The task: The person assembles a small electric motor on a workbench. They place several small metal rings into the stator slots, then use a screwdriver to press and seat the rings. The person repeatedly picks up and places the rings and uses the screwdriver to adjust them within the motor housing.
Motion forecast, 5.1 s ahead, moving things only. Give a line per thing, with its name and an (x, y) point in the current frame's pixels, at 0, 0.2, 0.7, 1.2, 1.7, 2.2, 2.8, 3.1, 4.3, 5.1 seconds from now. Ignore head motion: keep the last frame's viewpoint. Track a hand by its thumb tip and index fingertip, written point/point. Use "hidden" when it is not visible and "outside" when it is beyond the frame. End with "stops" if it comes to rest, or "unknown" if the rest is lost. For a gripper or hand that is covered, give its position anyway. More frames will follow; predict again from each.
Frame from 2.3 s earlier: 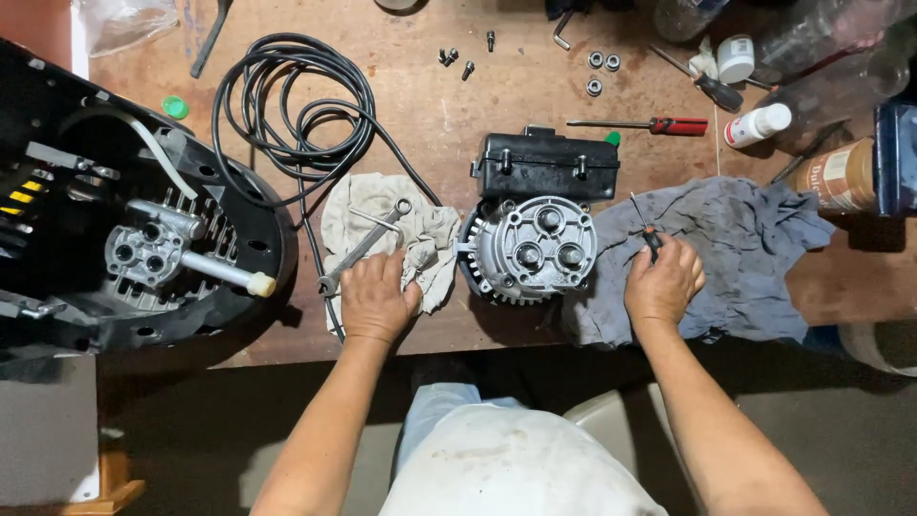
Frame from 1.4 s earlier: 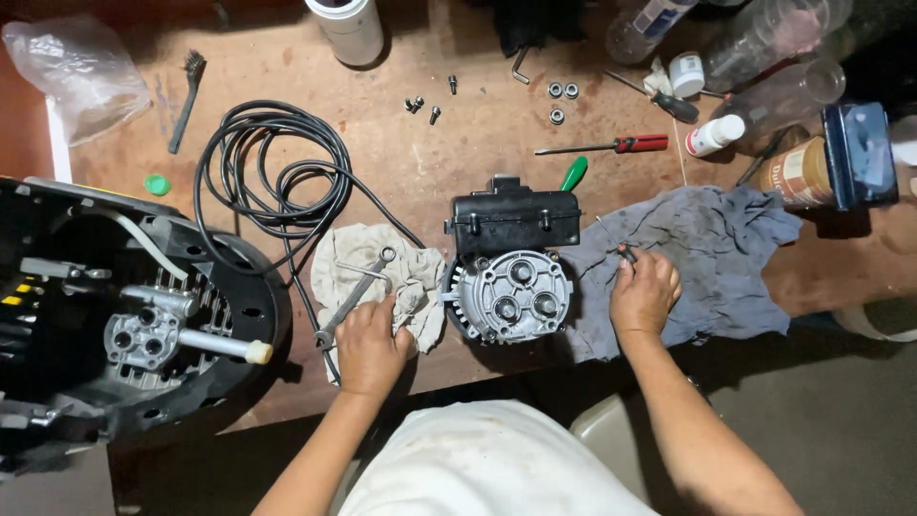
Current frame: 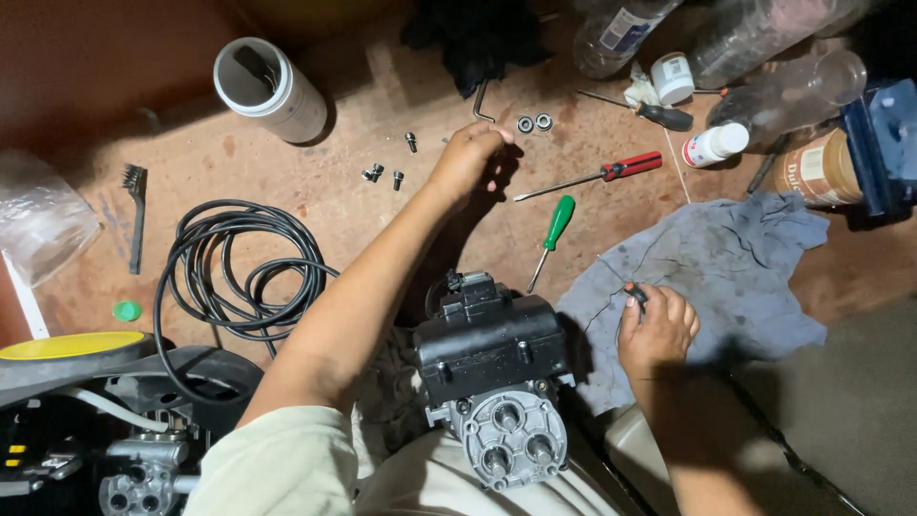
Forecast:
small metal ring: hidden hidden hidden (449, 444) (543, 455) (543, 463) (477, 486) (444, 497) hidden hidden
left hand: (510, 141)/(513, 141) (529, 157)/(528, 154) (491, 138)/(475, 159) (438, 442)/(446, 433) (533, 451)/(522, 442) (529, 467)/(533, 442) (420, 506)/(444, 462) (449, 511)/(465, 475) (545, 477)/(537, 454) (538, 471)/(536, 452)

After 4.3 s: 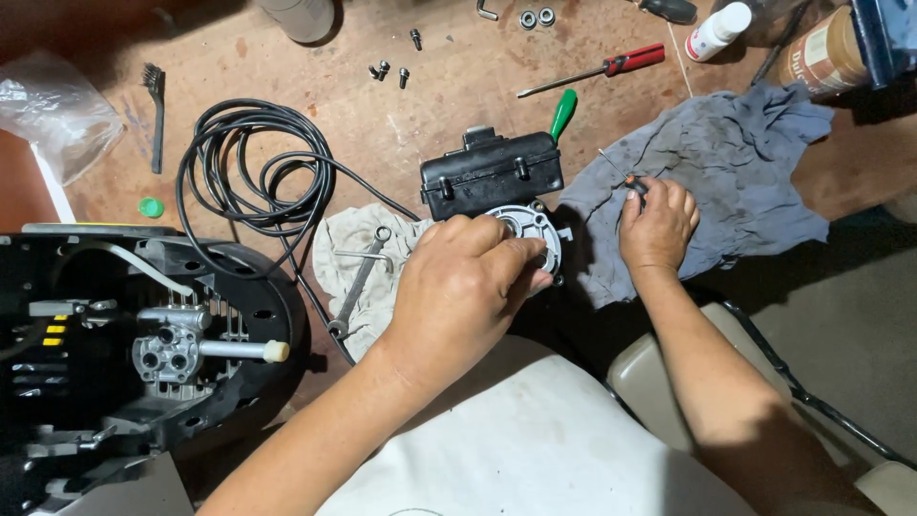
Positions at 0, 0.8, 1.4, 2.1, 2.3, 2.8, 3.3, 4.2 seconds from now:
left hand: (542, 270)/(535, 249) (537, 271)/(534, 256) (538, 287)/(530, 252) (439, 282)/(418, 255) (442, 280)/(420, 252) (450, 279)/(422, 252) stops

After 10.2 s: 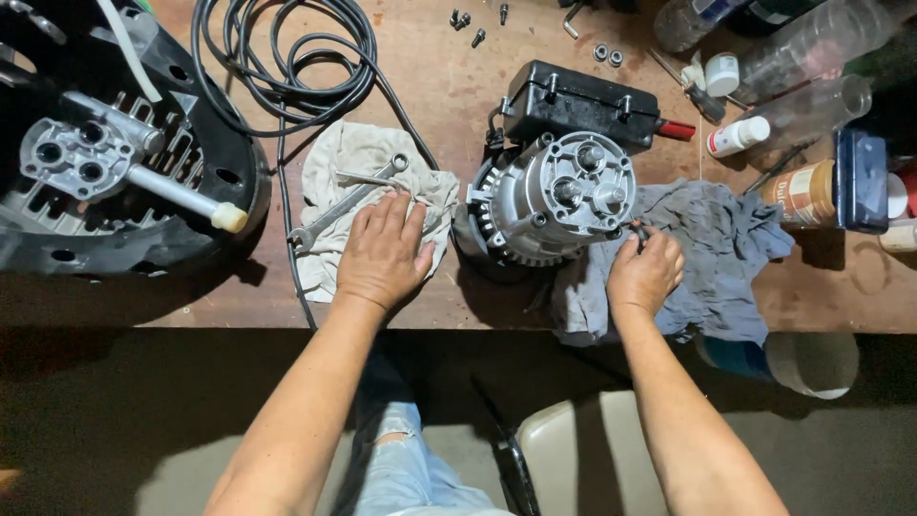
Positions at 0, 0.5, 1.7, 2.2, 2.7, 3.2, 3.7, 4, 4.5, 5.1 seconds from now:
black and orange screwdriver: (638, 228) (637, 226) (625, 301) (602, 292) (593, 279) (572, 286) (592, 323) (604, 311) (620, 249) (639, 222)
left hand: (433, 246)/(421, 206) (433, 247)/(424, 206) (556, 223)/(586, 165) (558, 225)/(585, 153) (562, 222)/(588, 154) (599, 233)/(616, 173) (609, 221)/(610, 189) (615, 219)/(613, 189) (625, 221)/(613, 190) (624, 235)/(610, 192)
right hand: (632, 239)/(647, 232) (632, 241)/(645, 234) (618, 339)/(586, 341) (597, 333)/(558, 346) (575, 325)/(544, 328) (542, 326)/(545, 319) (564, 360)/(563, 345) (575, 346)/(572, 332) (599, 280)/(596, 271) (623, 241)/(632, 229)

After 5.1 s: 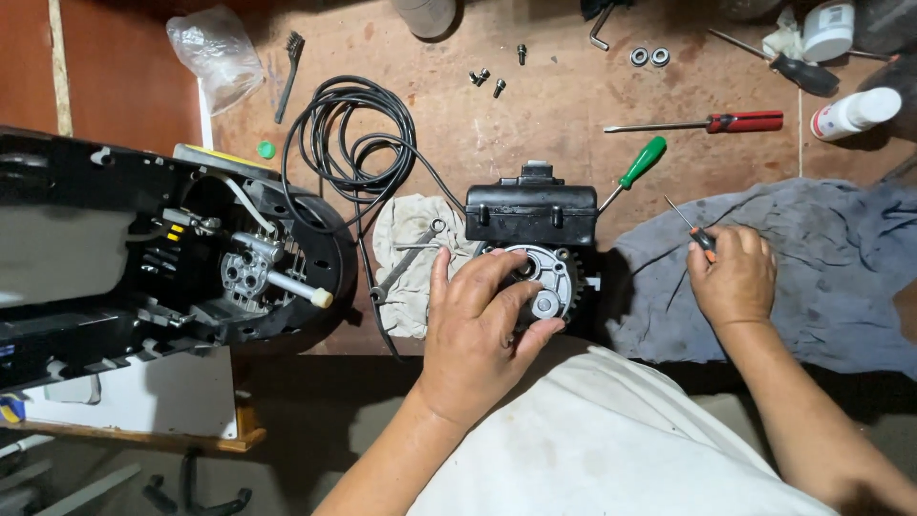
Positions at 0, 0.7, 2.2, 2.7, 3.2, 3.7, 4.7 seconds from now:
small metal ring: (545, 304) (545, 304) (516, 294) (507, 297) (503, 288) (606, 370) (651, 101)
left hand: (560, 322)/(536, 290) (559, 314)/(534, 292) (507, 302)/(525, 290) (501, 297)/(507, 308) (488, 297)/(501, 286) (599, 387)/(597, 380) (462, 272)/(456, 291)
right hand: (694, 249)/(707, 235) (696, 246)/(710, 232) (697, 244)/(710, 230) (695, 245)/(710, 230) (699, 252)/(720, 225) (610, 376)/(597, 353) (655, 97)/(666, 95)

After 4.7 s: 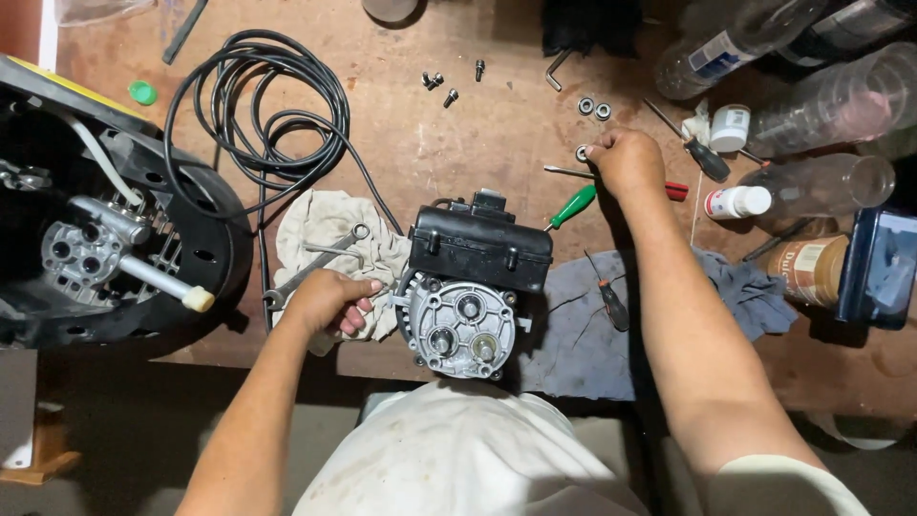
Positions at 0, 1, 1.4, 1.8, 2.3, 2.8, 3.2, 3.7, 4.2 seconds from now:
small metal ring: (583, 152) (592, 131) (592, 131) (592, 131) (592, 131) (596, 133) (552, 262) (453, 311) (450, 311)
right hand: (588, 149)/(596, 149) (595, 181)/(602, 165) (601, 296)/(617, 275) (609, 293)/(617, 274) (617, 200)/(633, 186) (586, 135)/(609, 134) (559, 268)/(584, 266) (471, 324)/(478, 319) (467, 316)/(482, 283)

